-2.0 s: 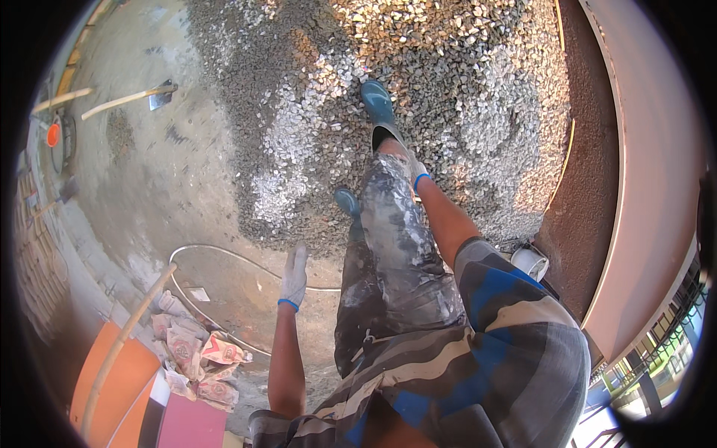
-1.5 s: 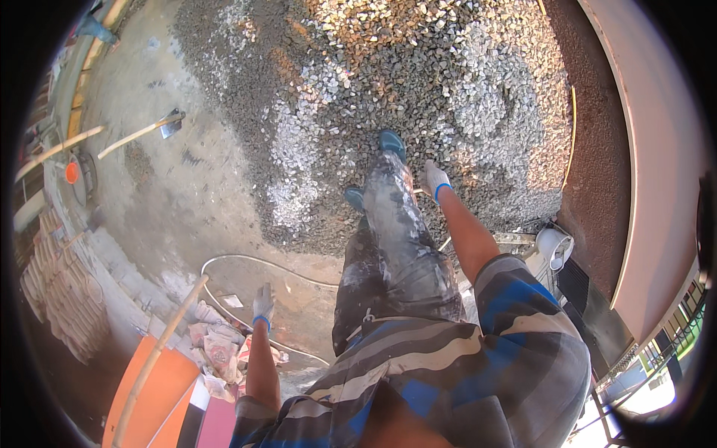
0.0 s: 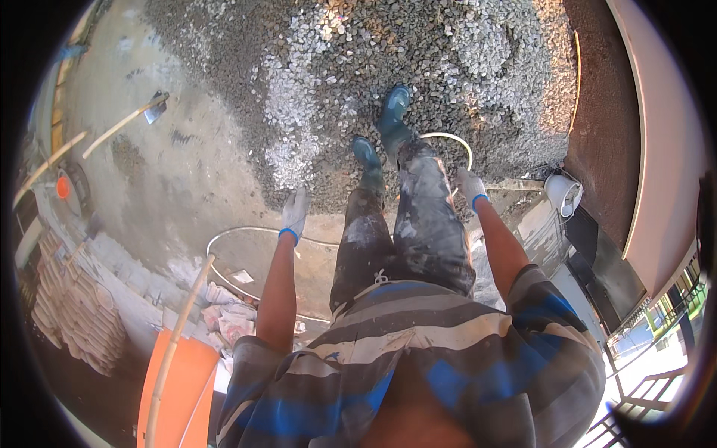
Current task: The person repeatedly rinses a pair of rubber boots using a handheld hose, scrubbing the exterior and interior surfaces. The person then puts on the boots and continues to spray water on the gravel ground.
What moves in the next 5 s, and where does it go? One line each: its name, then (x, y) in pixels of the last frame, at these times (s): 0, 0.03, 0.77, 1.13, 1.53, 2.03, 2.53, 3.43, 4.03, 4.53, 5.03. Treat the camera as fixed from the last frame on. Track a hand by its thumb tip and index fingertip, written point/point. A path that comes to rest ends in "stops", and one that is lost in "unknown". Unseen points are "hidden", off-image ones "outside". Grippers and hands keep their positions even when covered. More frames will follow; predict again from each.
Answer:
left hand: (297, 187)/(304, 191) (297, 191)/(305, 195) (313, 196)/(316, 201) (309, 193)/(307, 196) (304, 162)/(299, 166) (317, 50)/(307, 54) (271, 181)/(269, 185) (302, 239)/(305, 237) (320, 219)/(314, 217) (359, 288)/(360, 290) (369, 291)/(367, 288)
right hand: (457, 166)/(453, 174) (458, 170)/(454, 179) (450, 139)/(447, 144) (438, 136)/(432, 141) (490, 263)/(489, 270) (456, 305)/(460, 307) (534, 170)/(527, 159) (473, 115)/(468, 118) (494, 201)/(490, 205) (496, 215)/(493, 216) (485, 200)/(480, 198)

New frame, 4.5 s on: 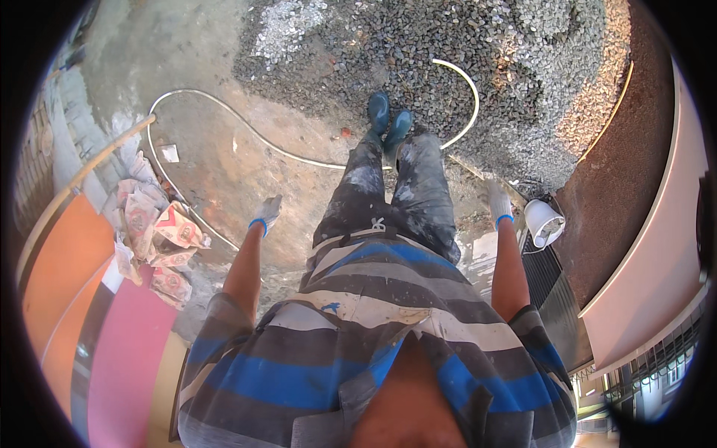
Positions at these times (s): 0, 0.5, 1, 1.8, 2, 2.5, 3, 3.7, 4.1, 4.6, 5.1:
left hand: (280, 194)/(280, 201) (289, 197)/(290, 197) (285, 191)/(283, 191) (295, 160)/(291, 160) (317, 154)/(313, 154) (300, 166)/(294, 167) (289, 146)/(283, 148) (281, 94)/(271, 88) (338, 113)/(326, 98) (313, 160)/(306, 150) (290, 145)/(283, 143)
right hand: (488, 180)/(482, 182) (483, 155)/(476, 153) (439, 227)/(435, 229) (432, 229)/(426, 228) (439, 229)/(433, 229) (446, 202)/(440, 200) (434, 207)/(427, 208) (409, 220)/(401, 218) (442, 230)/(436, 225) (416, 250)/(410, 247) (477, 198)/(469, 194)

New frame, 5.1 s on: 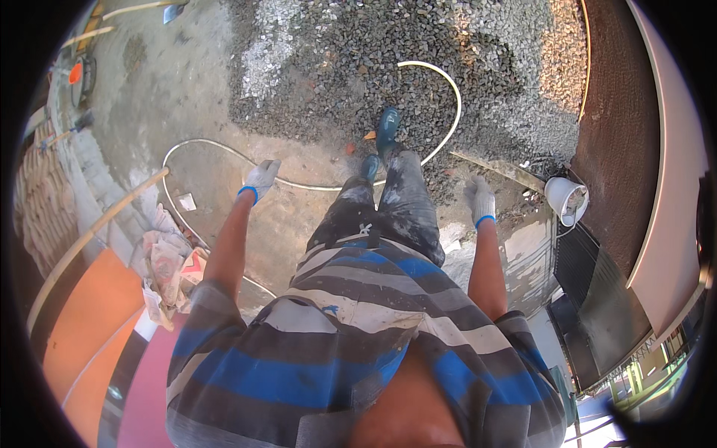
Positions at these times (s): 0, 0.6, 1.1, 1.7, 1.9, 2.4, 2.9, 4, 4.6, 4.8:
left hand: (277, 160)/(273, 163) (259, 156)/(254, 158) (284, 117)/(279, 118) (289, 154)/(283, 160) (290, 136)/(283, 144) (326, 83)/(319, 87) (302, 119)/(296, 126) (356, 150)/(349, 150) (359, 176)/(350, 165) (363, 178)/(354, 165)
right hand: (477, 177)/(470, 177) (448, 182)/(439, 183) (456, 252)/(451, 250) (451, 217)/(446, 217) (458, 209)/(454, 210) (467, 193)/(461, 195) (471, 233)/(465, 234) (430, 176)/(433, 176) (443, 135)/(444, 138) (435, 95)/(437, 90)

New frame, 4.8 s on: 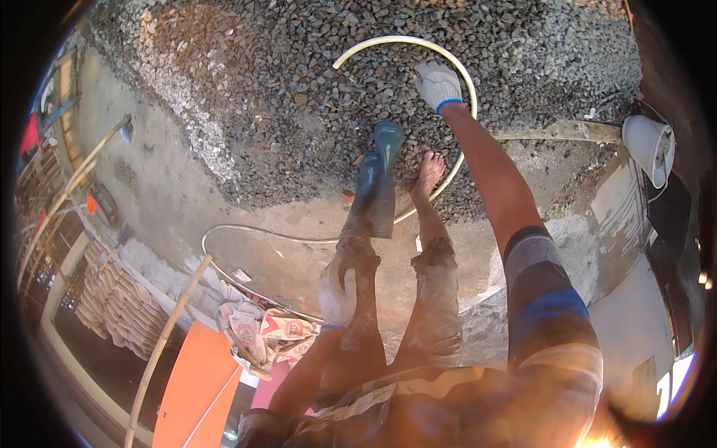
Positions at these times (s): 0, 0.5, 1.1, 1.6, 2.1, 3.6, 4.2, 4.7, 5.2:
white water hose: (303, 240) (311, 234) (310, 244) (310, 245) (313, 245) (308, 248) (310, 248) (304, 248) (371, 255)
left hand: (352, 272)/(338, 256) (360, 268)/(346, 253) (359, 256)/(346, 240) (354, 260)/(343, 244) (354, 260)/(343, 244) (353, 257)/(344, 242) (354, 257)/(343, 242) (349, 257)/(339, 241) (332, 250)/(325, 234)
right hand: (418, 79)/(419, 70) (372, 48)/(373, 47) (475, 232)/(480, 223) (467, 258)/(466, 248) (462, 255)/(460, 246) (431, 227)/(447, 220) (450, 219)/(463, 216) (461, 227)/(473, 228) (471, 276)/(479, 284)

